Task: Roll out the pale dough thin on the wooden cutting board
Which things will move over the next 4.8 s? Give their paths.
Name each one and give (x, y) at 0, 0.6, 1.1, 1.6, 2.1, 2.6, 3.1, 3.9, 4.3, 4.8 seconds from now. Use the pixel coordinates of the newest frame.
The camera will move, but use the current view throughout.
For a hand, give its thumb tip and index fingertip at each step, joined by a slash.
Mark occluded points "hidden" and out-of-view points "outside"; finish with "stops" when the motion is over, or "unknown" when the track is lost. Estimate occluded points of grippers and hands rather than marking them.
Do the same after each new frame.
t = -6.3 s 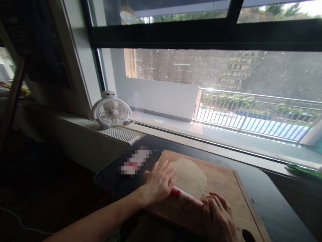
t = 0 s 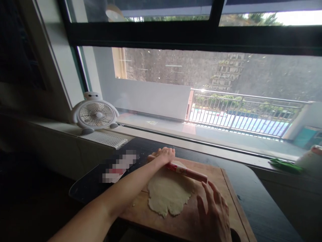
wooden rolling pin: (177, 177) (176, 170) (177, 169) (178, 161) (178, 170) (178, 157) (179, 166) (180, 165) (178, 158) (180, 177)

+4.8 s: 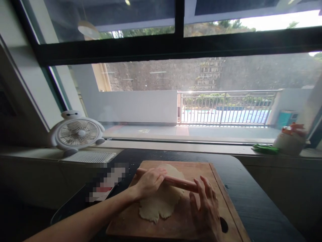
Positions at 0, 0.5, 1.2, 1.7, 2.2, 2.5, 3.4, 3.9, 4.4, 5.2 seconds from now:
wooden rolling pin: (169, 180) (175, 172) (174, 173) (169, 180) (175, 174) (173, 175) (174, 176) (152, 183) (147, 185) (148, 184)
right hand: (193, 195)/(195, 180) (193, 196)/(191, 182) (192, 195)/(191, 182) (190, 196)/(187, 185) (193, 195)/(191, 183) (190, 197)/(188, 185) (192, 197)/(186, 183) (166, 163)/(167, 170) (161, 165)/(161, 165) (165, 165)/(165, 166)

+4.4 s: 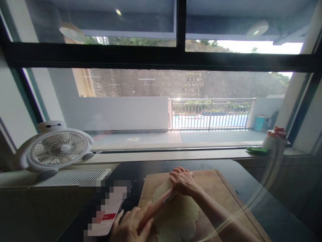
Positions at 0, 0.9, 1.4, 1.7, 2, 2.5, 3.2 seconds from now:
right hand: (172, 178)/(170, 177) (177, 177)/(176, 179) (167, 173)/(170, 177) (175, 175)/(177, 180) (181, 180)/(184, 179) (169, 174)/(171, 176) (167, 171)/(169, 173)

